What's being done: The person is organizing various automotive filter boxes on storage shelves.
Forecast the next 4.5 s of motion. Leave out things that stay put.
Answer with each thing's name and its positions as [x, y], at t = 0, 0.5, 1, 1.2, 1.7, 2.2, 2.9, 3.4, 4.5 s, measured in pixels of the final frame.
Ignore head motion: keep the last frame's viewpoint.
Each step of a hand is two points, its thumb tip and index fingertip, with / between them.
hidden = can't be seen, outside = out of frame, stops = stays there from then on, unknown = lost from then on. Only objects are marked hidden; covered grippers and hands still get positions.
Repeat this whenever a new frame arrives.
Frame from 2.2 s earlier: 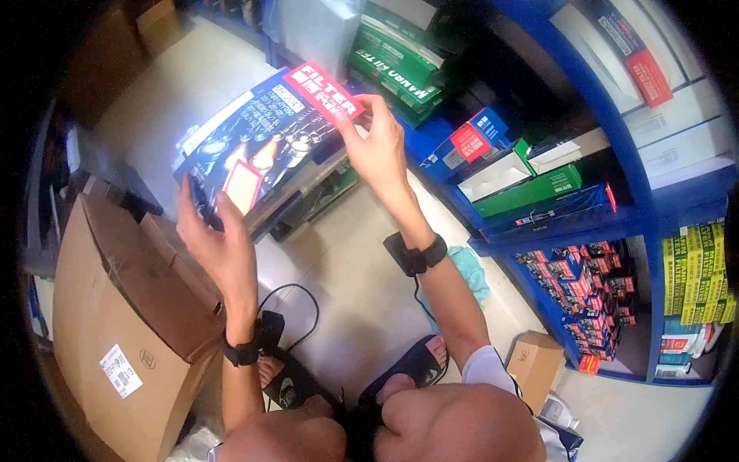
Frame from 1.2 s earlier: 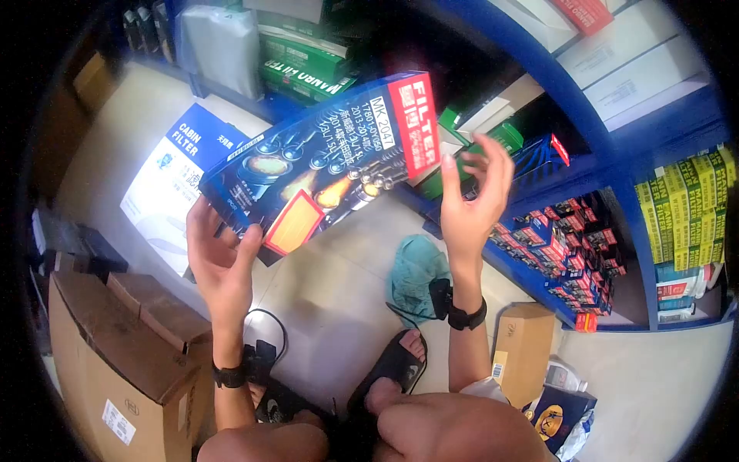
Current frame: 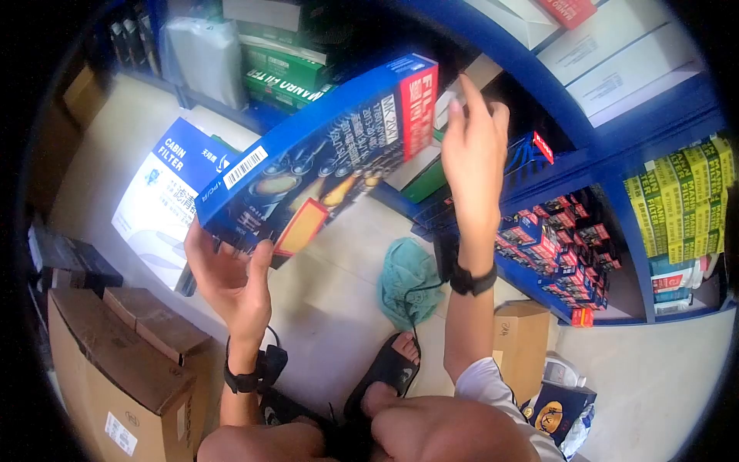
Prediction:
slim blue MK 2047 air filter box: [323, 162] [406, 168] [400, 151] [399, 149] [392, 139] [395, 147] [335, 207] [357, 261] [354, 265]
large blue air filter box with white end: [471, 81] [483, 68] stops
left hand: [262, 237]/[202, 201] [318, 218]/[277, 169] [320, 180]/[275, 122] [319, 179]/[269, 118] [333, 190]/[284, 117] [323, 193]/[286, 118] [295, 285]/[254, 240] [339, 320]/[328, 298] [364, 234]/[361, 226]
right hand: [454, 101]/[468, 80] [494, 168]/[523, 152] [475, 173]/[523, 153] [456, 168]/[510, 145] [453, 152]/[494, 124] [451, 159]/[493, 131] [372, 219]/[414, 175] [356, 231]/[370, 242] [380, 199]/[395, 167]

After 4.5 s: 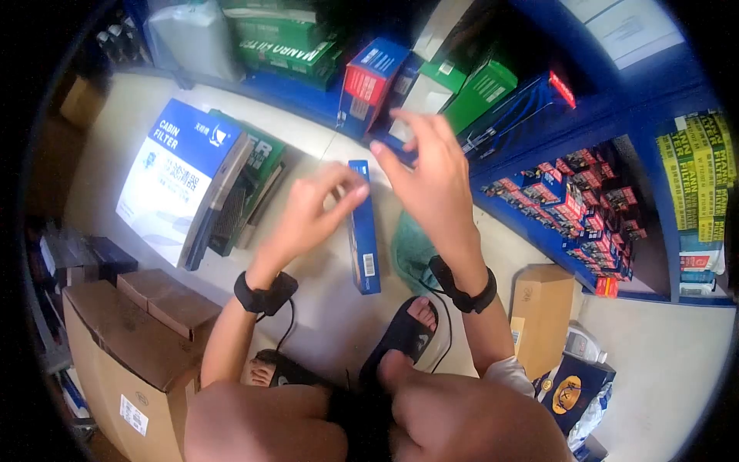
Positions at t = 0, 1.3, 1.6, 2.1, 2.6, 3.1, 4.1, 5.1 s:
slim blue MK 2047 air filter box: [364, 229] [364, 229] [364, 229] [364, 229] [359, 227] [383, 205] [448, 105] [500, 58]
large blue air filter box with white end: [441, 28] [412, 11] [412, 12] [407, 17] stops
left hand: [363, 191]/[360, 182] [405, 47]/[382, 33] [411, 47]/[383, 22] [351, 119]/[342, 118] [338, 212]/[334, 225] [364, 229]/[354, 185] [409, 182]/[415, 113] [461, 89]/[450, 63]
right hand: [377, 151]/[393, 115] [401, 74]/[431, 41] [402, 76]/[432, 43] [395, 144]/[390, 120] [349, 223]/[374, 197] [378, 202]/[412, 176] [466, 54]/[499, 74] [488, 39]/[522, 61]

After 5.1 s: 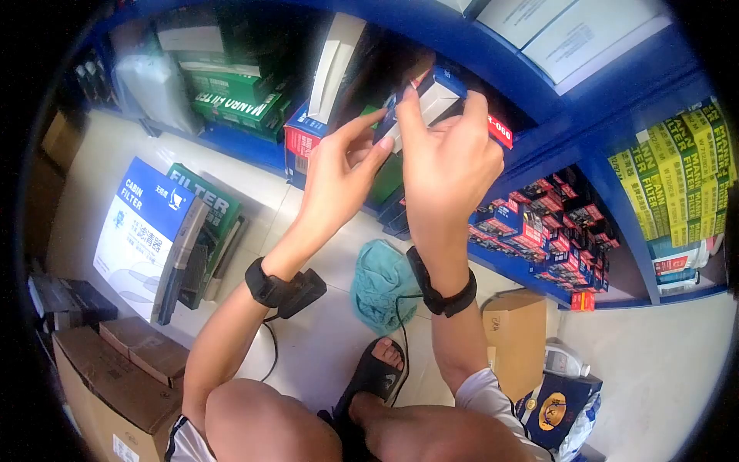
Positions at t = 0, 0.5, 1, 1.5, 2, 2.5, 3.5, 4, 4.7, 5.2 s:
slim blue MK 2047 air filter box: [425, 106] [429, 94] [433, 80] [431, 76] [427, 73] [427, 74] [428, 81] [427, 80] [397, 97] [349, 171]
left hand: [390, 143]/[381, 114] [408, 130]/[397, 92] [413, 108]/[401, 86] [410, 102]/[404, 99] [418, 111]/[410, 95] [429, 114]/[422, 91] [410, 127]/[402, 92] [412, 113]/[401, 107] [388, 156]/[383, 118] [303, 202]/[337, 169]
right hand: [407, 89]/[448, 106] [413, 74]/[456, 97] [426, 71]/[458, 89] [414, 85]/[447, 78] [416, 103]/[433, 85] [420, 117]/[442, 94] [402, 74]/[450, 83] [404, 73]/[456, 74] [370, 113]/[413, 111] [312, 216]/[375, 204]

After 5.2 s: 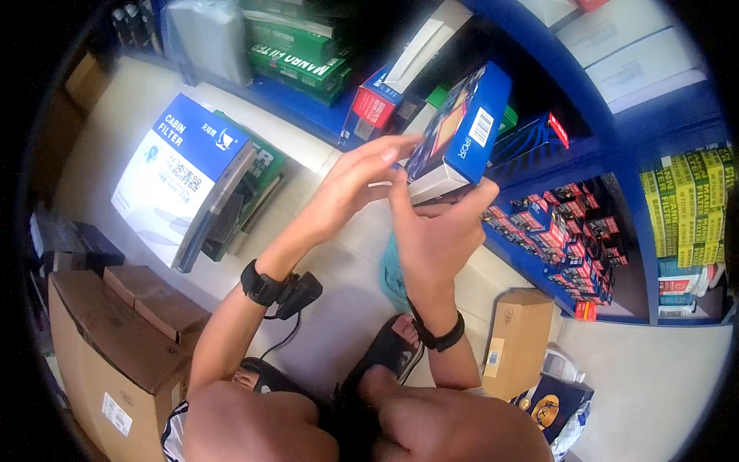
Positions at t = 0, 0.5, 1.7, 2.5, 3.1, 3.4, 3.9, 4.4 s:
slim blue MK 2047 air filter box: [457, 133] [410, 179] [446, 118] [440, 80] [461, 82] [468, 86] [435, 60] [434, 71]
large blue air filter box with white end: [426, 46] [426, 46] [426, 46] [426, 46] [426, 46] [426, 46] [403, 26] [395, 31]
left hand: [397, 153]/[420, 133] [362, 266]/[368, 171] [444, 157]/[430, 109] [420, 85]/[412, 67] [431, 76]/[444, 46] [417, 61]/[395, 0] [397, 62]/[376, 23] [390, 66]/[365, 31]
right hand: [395, 171]/[454, 171] [349, 283]/[400, 227] [395, 177]/[472, 120] [421, 85]/[476, 62] [434, 80]/[497, 60] [457, 85]/[505, 72] [420, 51]/[458, 33] [421, 60]/[464, 54]

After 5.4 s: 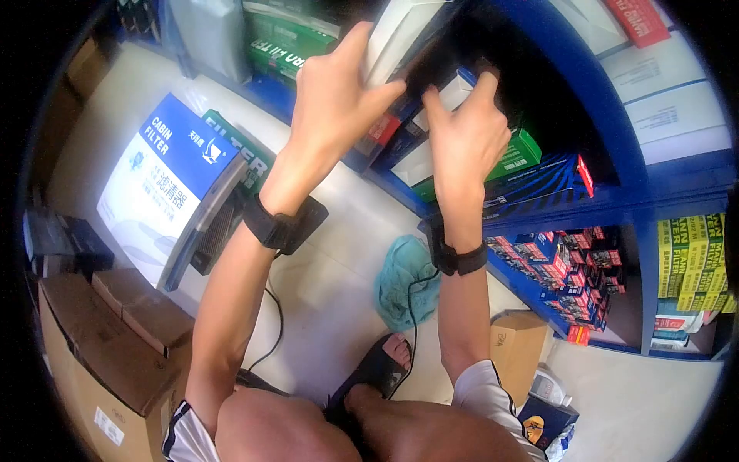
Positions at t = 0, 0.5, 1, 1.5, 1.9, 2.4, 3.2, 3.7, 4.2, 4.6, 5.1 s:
large blue air filter box with white end: [406, 37] [388, 58] [320, 157] [437, 190] [462, 178] [470, 165] [479, 205] [472, 207] [484, 203] [494, 163] [497, 127]
left hand: [397, 79]/[373, 33] [373, 113]/[339, 66] [275, 267]/[236, 225] [367, 297]/[347, 250] [395, 271]/[379, 212] [411, 255]/[403, 189] [425, 292]/[434, 236] [403, 305]/[424, 223] [401, 281]/[438, 214] [433, 240]/[456, 161] [431, 178]/[440, 127]
right hand: [432, 85]/[482, 72] [424, 107]/[483, 85] [375, 178]/[426, 126] [499, 198]/[516, 159] [514, 185]/[537, 143] [515, 172]/[548, 132] [466, 251]/[550, 217] [451, 281]/[525, 260] [448, 268]/[532, 255] [458, 185]/[563, 154] [487, 99]/[559, 92]

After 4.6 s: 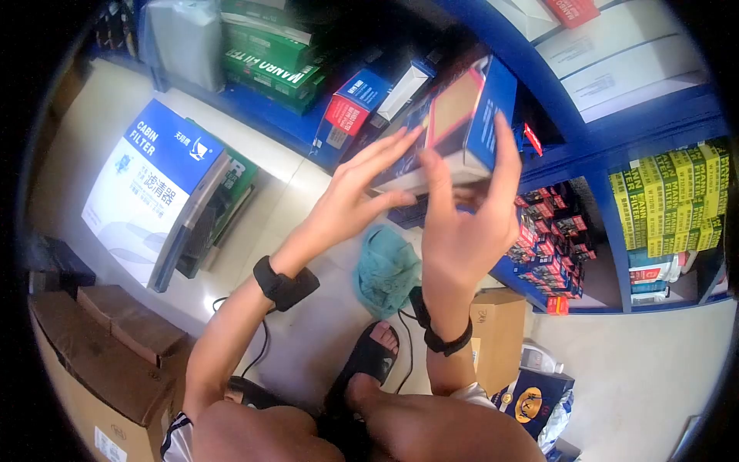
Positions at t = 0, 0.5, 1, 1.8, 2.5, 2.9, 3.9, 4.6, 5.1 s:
large blue air filter box with white end: [453, 133] [452, 106] [458, 112] [463, 94] [464, 81] [463, 73] stops
small blue box with red end: [350, 111] [350, 111] [350, 111] [350, 111] [350, 111] [350, 111] [363, 107] [369, 106] [349, 114]
left hand: [408, 207]/[421, 136] [401, 155]/[407, 109] [411, 176]/[413, 126] [415, 133]/[421, 80] [412, 153]/[434, 113] [409, 155]/[425, 127] [368, 119]/[356, 75] [381, 123]/[359, 74] [285, 179]/[278, 142]
right hand: [427, 143]/[506, 112] [443, 79]/[499, 70] [447, 96]/[507, 73] [449, 67]/[507, 79] [472, 82]/[480, 87] [455, 86]/[462, 75] [413, 140]/[430, 107] [408, 146]/[426, 112] [327, 172]/[325, 147]

